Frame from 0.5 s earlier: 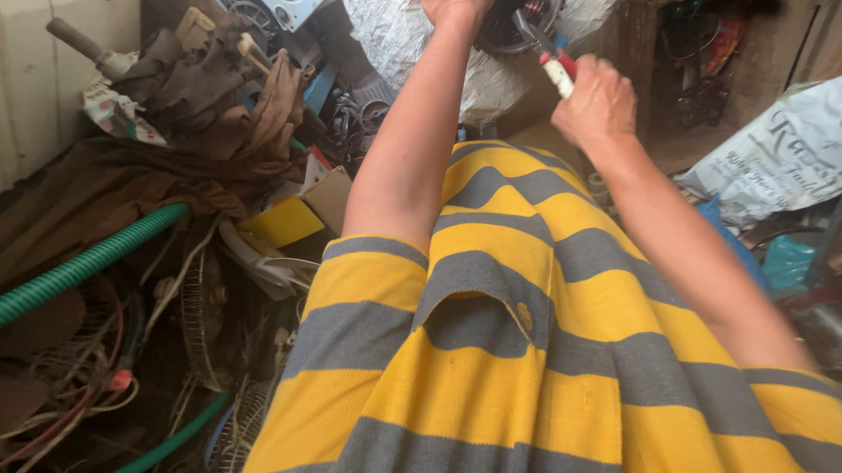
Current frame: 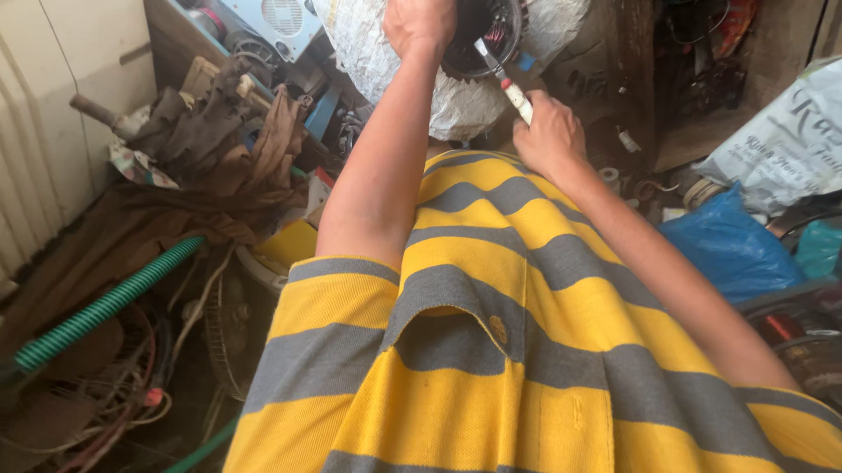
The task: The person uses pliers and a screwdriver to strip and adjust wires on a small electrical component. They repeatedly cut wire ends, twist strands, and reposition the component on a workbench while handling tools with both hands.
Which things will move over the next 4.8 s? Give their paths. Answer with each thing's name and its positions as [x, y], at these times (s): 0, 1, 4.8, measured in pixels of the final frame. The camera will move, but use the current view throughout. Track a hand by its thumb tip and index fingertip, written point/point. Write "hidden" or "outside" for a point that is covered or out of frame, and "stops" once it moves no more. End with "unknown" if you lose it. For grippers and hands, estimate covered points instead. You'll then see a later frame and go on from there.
pliers with red and white handles: [505, 81] [505, 125] [524, 71]
finned motor housing with copper wires: [476, 32] [458, 61] hidden
left hand: outside [413, 29]/[415, 15] unknown
right hand: [523, 116]/[530, 98] [514, 130]/[516, 135] [548, 103]/[536, 86]

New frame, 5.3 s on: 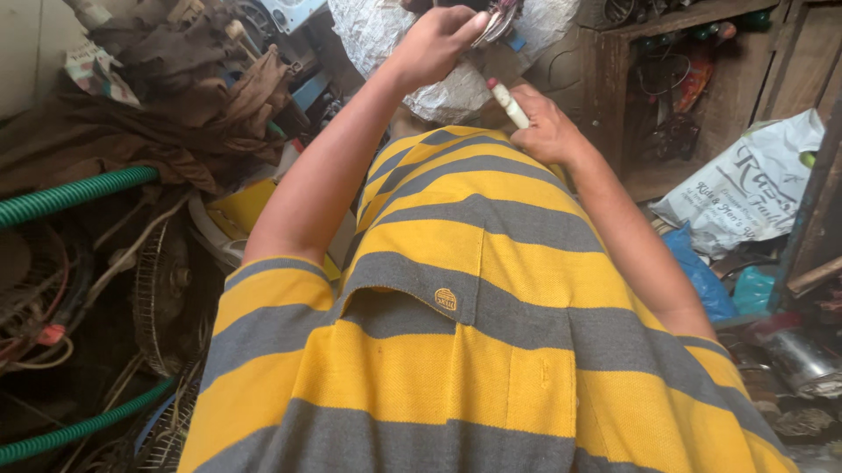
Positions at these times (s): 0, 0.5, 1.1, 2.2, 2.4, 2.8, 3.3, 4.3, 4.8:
pliers with red and white handles: [496, 87] [524, 92] [607, 54] [508, 52] [509, 48] [493, 30] [489, 13] [522, 61] [507, 99]
finned motor housing with copper wires: [482, 13] [473, 18] [477, 18] [464, 35] [466, 34] [450, 19] outside [455, 24] [452, 28]
left hand: [485, 21]/[481, 28] [478, 62]/[471, 46] [480, 38]/[475, 25] [457, 25]/[459, 30] [468, 45]/[458, 19] [460, 60]/[417, 2] [447, 42]/[454, 39] [468, 53]/[463, 58] [467, 67]/[457, 66]
right hand: [514, 137]/[502, 106] [531, 147]/[516, 96] [597, 81]/[591, 62] [488, 39]/[483, 42] [487, 40]/[482, 40] [473, 43]/[485, 44] [473, 38]/[467, 31] [509, 103]/[505, 82] [522, 142]/[505, 108]

